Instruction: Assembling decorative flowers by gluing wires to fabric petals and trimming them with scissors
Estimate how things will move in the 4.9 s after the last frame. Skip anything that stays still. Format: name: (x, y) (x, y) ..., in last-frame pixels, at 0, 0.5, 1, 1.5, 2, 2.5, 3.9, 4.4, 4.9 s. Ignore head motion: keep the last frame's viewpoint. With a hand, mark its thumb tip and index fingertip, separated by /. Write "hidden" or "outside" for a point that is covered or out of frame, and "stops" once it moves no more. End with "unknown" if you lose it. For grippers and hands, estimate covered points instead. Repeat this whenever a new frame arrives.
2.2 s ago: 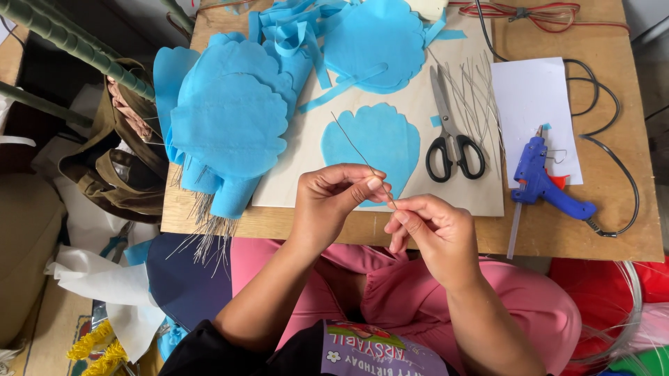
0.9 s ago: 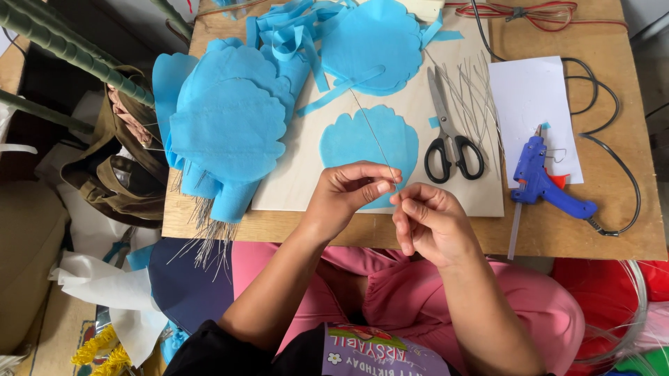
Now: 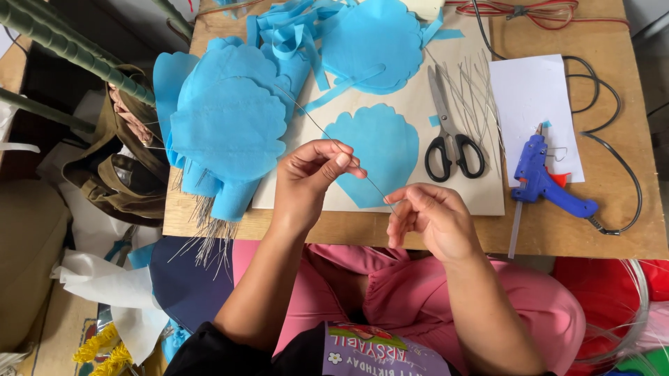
thin metal wire: (343, 153) (352, 144) (347, 139) (357, 135) (357, 136) (345, 124) (365, 179) (375, 198) (409, 214)
left hand: (348, 156)/(350, 151) (372, 171)/(372, 160) (375, 171)/(372, 158) (381, 176)/(377, 165) (374, 176)/(372, 166) (370, 167)/(366, 157) (364, 165)/(361, 154) (350, 153)/(351, 146) (387, 177)/(383, 175)
right hand: (413, 194)/(391, 197) (393, 207)/(384, 208) (389, 209)/(380, 212) (386, 205)/(376, 211) (381, 209)/(376, 218) (388, 204)/(376, 230) (380, 219)/(375, 234) (387, 213)/(377, 226) (395, 199)/(384, 202)

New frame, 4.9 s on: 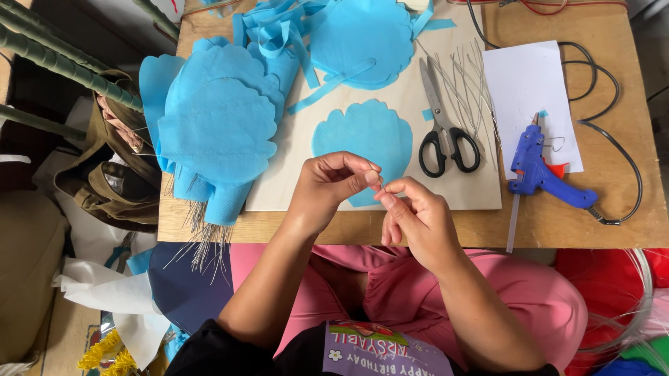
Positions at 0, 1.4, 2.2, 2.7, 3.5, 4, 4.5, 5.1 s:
thin metal wire: (401, 212) (410, 214) (393, 202) (383, 200) (362, 156) (361, 156) (353, 155) (358, 150)
left hand: (377, 176)/(374, 173) (372, 167)/(370, 162) (359, 153)/(359, 149) (359, 154)/(359, 146) (305, 118)/(314, 105) (335, 99)/(339, 104) (313, 91)/(317, 96) (346, 126)/(345, 127)
right hand: (388, 197)/(376, 201) (405, 197)/(387, 205) (389, 192)/(377, 193) (384, 195)/(371, 200) (384, 195)/(369, 196) (384, 195)/(368, 197) (393, 200)/(381, 208) (395, 197)/(388, 205)

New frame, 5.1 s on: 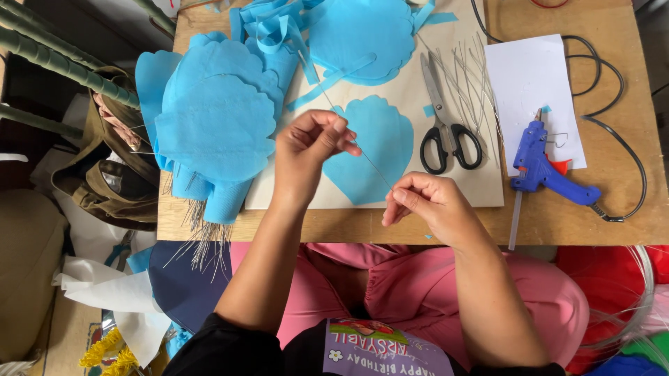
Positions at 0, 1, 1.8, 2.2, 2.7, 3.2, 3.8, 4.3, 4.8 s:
thin metal wire: (358, 146) (336, 126) (342, 127) (339, 146) (351, 171) (359, 171) (362, 172) (372, 188) (380, 194)
left hand: (345, 122)/(345, 123) (348, 134)/(348, 132) (349, 136)/(351, 134) (296, 118)/(299, 119) (308, 123)/(310, 126) (325, 127)/(324, 131) (329, 123)/(327, 130) (350, 137)/(349, 138) (366, 154)/(362, 143)
right hand: (396, 193)/(388, 202) (403, 181)/(390, 182) (393, 185)/(385, 186) (397, 193)/(388, 193) (382, 198)/(364, 194) (380, 190)/(363, 183) (376, 191)/(361, 198) (378, 196)/(364, 204) (383, 195)/(369, 203)

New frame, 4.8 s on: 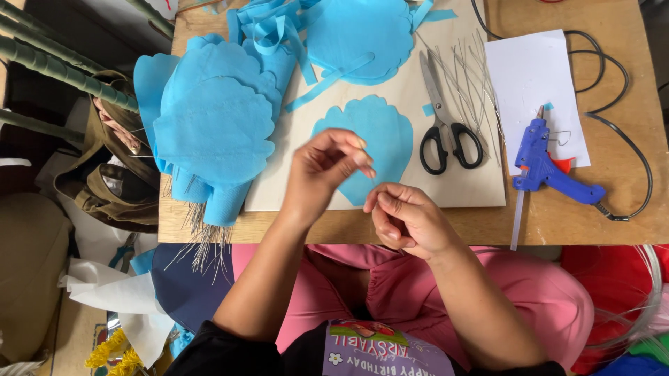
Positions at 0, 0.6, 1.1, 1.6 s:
thin metal wire: (380, 194) (376, 188) (323, 145) (434, 190)
left hand: (366, 155)/(363, 143) (354, 148)/(349, 136) (307, 128)/(303, 122) (367, 187)/(371, 185)
right hand: (384, 196)/(369, 203) (391, 187)/(370, 192) (390, 189)/(379, 187) (376, 193)/(365, 172)

